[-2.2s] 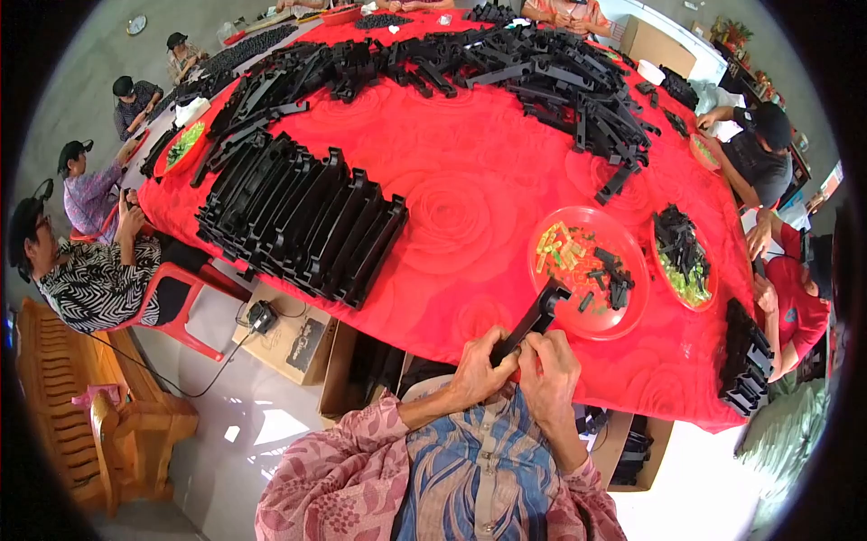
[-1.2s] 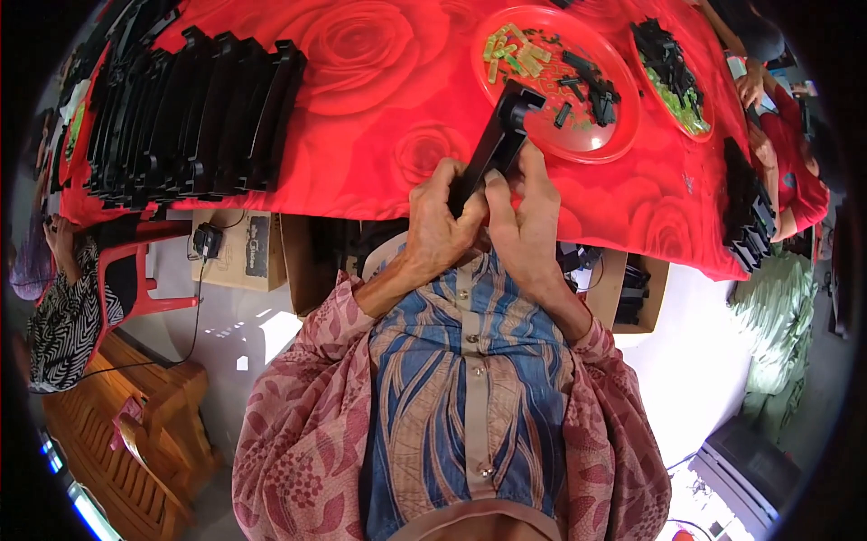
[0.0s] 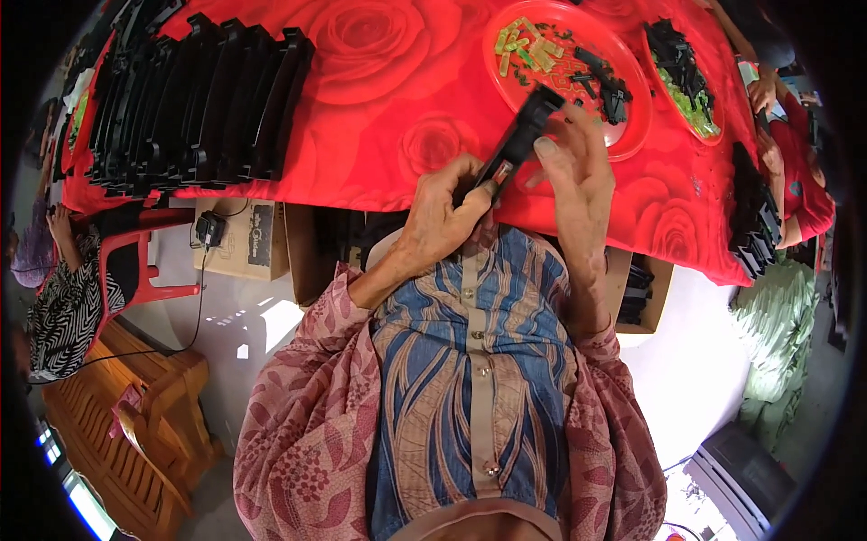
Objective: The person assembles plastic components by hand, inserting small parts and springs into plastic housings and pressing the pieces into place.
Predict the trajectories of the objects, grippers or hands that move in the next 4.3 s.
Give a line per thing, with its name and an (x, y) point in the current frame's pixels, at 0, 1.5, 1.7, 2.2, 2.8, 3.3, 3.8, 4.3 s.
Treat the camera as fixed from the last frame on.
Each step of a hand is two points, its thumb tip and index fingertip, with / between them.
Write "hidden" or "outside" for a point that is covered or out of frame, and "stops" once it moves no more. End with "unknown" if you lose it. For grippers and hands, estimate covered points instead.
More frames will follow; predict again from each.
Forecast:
long black plastic housing: (504, 162) (498, 205) (500, 206) (499, 228) (490, 232) (493, 241) (486, 246) (479, 202)
left hand: (486, 186)/(485, 191) (490, 211)/(491, 212) (483, 219)/(490, 212) (488, 240)/(482, 227) (471, 242)/(477, 225) (471, 251)/(476, 233) (467, 262)/(479, 235) (426, 186)/(436, 166)
right hand: (544, 139)/(561, 106) (518, 177)/(529, 158) (518, 179)/(529, 161) (518, 244)/(529, 221) (499, 251)/(502, 225) (497, 260)/(503, 235) (497, 261)/(503, 235) (519, 222)/(532, 209)

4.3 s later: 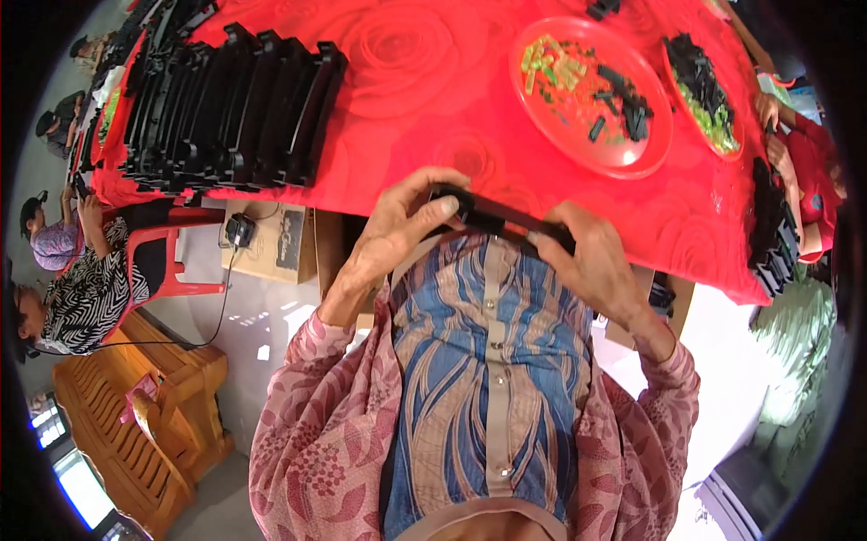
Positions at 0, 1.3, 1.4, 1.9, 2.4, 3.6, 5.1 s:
long black plastic housing: (504, 220) (477, 239) (477, 241) (475, 233) (490, 226) (468, 247) (485, 152)
left hand: (454, 204)/(464, 185) (436, 200)/(446, 204) (437, 201)/(448, 206) (434, 199)/(447, 204) (425, 197)/(439, 199) (460, 235)/(470, 245) (500, 164)/(490, 155)
right hand: (542, 241)/(555, 229) (511, 256)/(502, 236) (508, 255)/(504, 237) (494, 245)/(510, 237) (557, 191)/(566, 174) (508, 195)/(507, 180) (589, 135)/(587, 130)

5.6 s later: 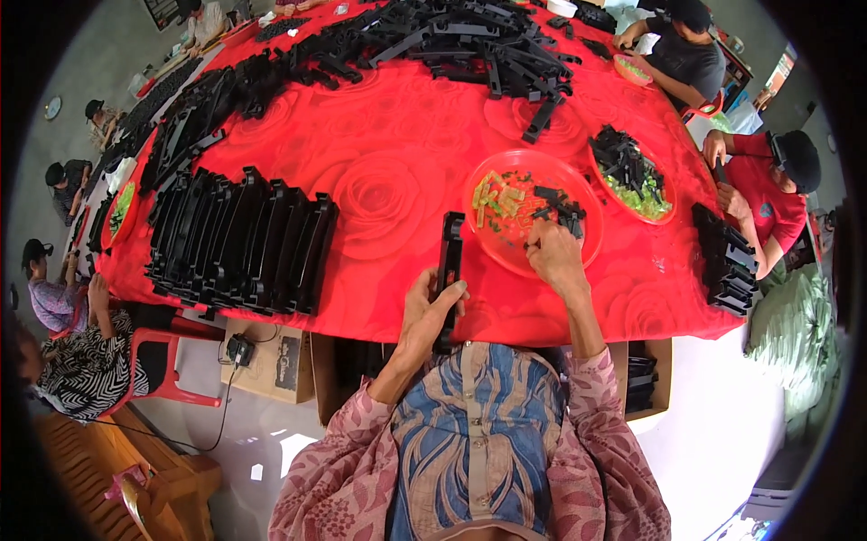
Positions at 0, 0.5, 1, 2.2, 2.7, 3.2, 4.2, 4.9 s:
long black plastic housing: (450, 270) (441, 272) (455, 284) (450, 275) (449, 272) (446, 271) (450, 343) (437, 349)
small black plastic insert: hidden (510, 252) (492, 285) (489, 297) (486, 296) (486, 295) (467, 328) (452, 345)
left hand: (463, 283)/(454, 275) (465, 278)/(459, 271) (476, 290)/(474, 284) (475, 299)/(457, 286) (476, 298)/(459, 286) (475, 297)/(458, 285) (436, 328)/(459, 330) (418, 354)/(440, 350)
right hand: (538, 246)/(535, 242) (518, 243)/(515, 234) (499, 281)/(496, 268) (497, 298)/(500, 295) (496, 295)/(496, 292) (497, 295)/(497, 295) (482, 319)/(486, 319) (461, 330)/(467, 331)

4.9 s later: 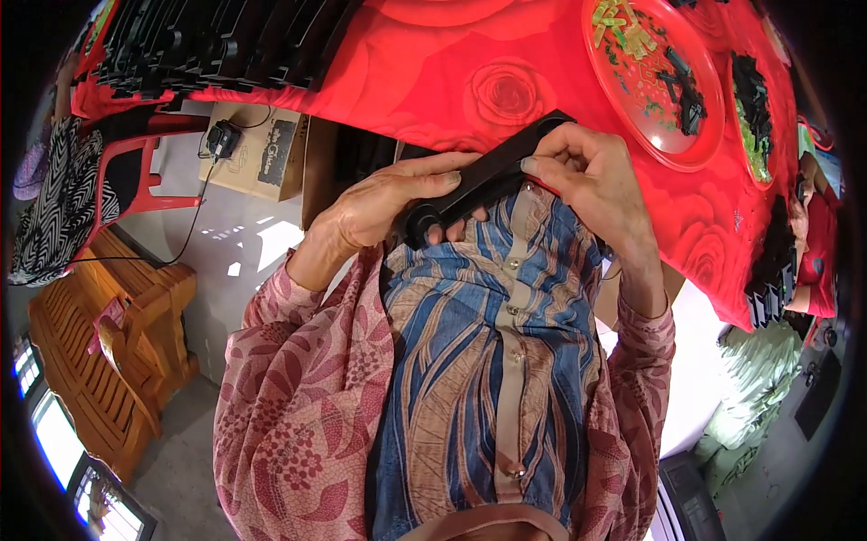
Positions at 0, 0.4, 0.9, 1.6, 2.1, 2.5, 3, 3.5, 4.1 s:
small black plastic insert: (507, 179) (498, 175) (491, 178) stops
left hand: (457, 176)/(484, 177) (452, 159)/(476, 179) (455, 158)/(477, 181) (455, 157)/(479, 178) (454, 159)/(482, 168) (475, 180)/(486, 175) (468, 182)/(476, 166) (463, 180)/(465, 167) (472, 180)/(473, 164)
right hand: (529, 164)/(536, 168) (522, 165)/(528, 165) (514, 169)/(521, 175) stops

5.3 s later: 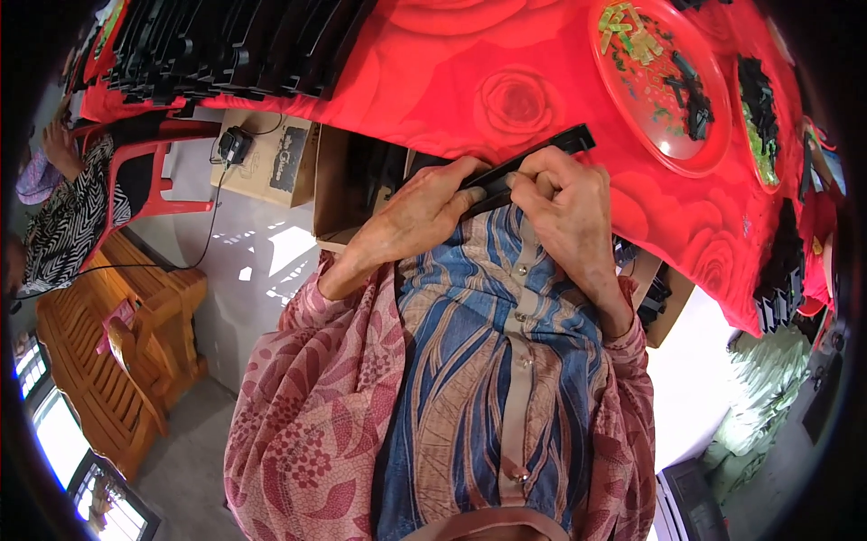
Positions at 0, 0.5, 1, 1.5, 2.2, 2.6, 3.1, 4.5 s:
small black plastic insert: (497, 187) (493, 195) (494, 194) (485, 201) (488, 198) (489, 201) (488, 197) hidden
left hand: (473, 192)/(486, 174) (472, 197)/(476, 181) (462, 201)/(485, 177) (467, 206)/(490, 175) (449, 215)/(487, 177) (449, 218)/(484, 185) (465, 201)/(476, 183) (476, 196)/(474, 180)

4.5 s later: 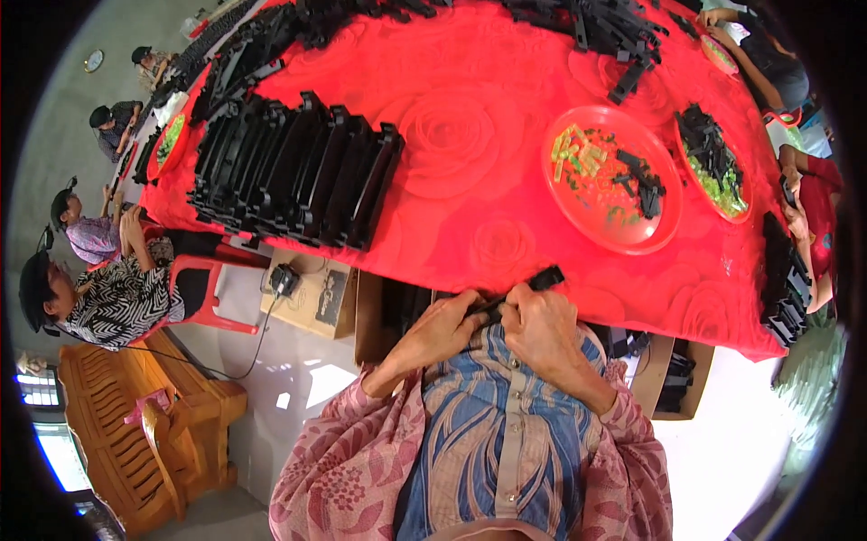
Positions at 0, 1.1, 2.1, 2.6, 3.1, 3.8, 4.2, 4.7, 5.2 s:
left hand: (481, 317)/(479, 305) (477, 327)/(490, 300) (463, 334)/(484, 304) (465, 336)/(484, 305) (464, 336)/(483, 305) (470, 340)/(488, 304) (482, 321)/(481, 307) (482, 316)/(482, 307) (473, 320)/(486, 300)

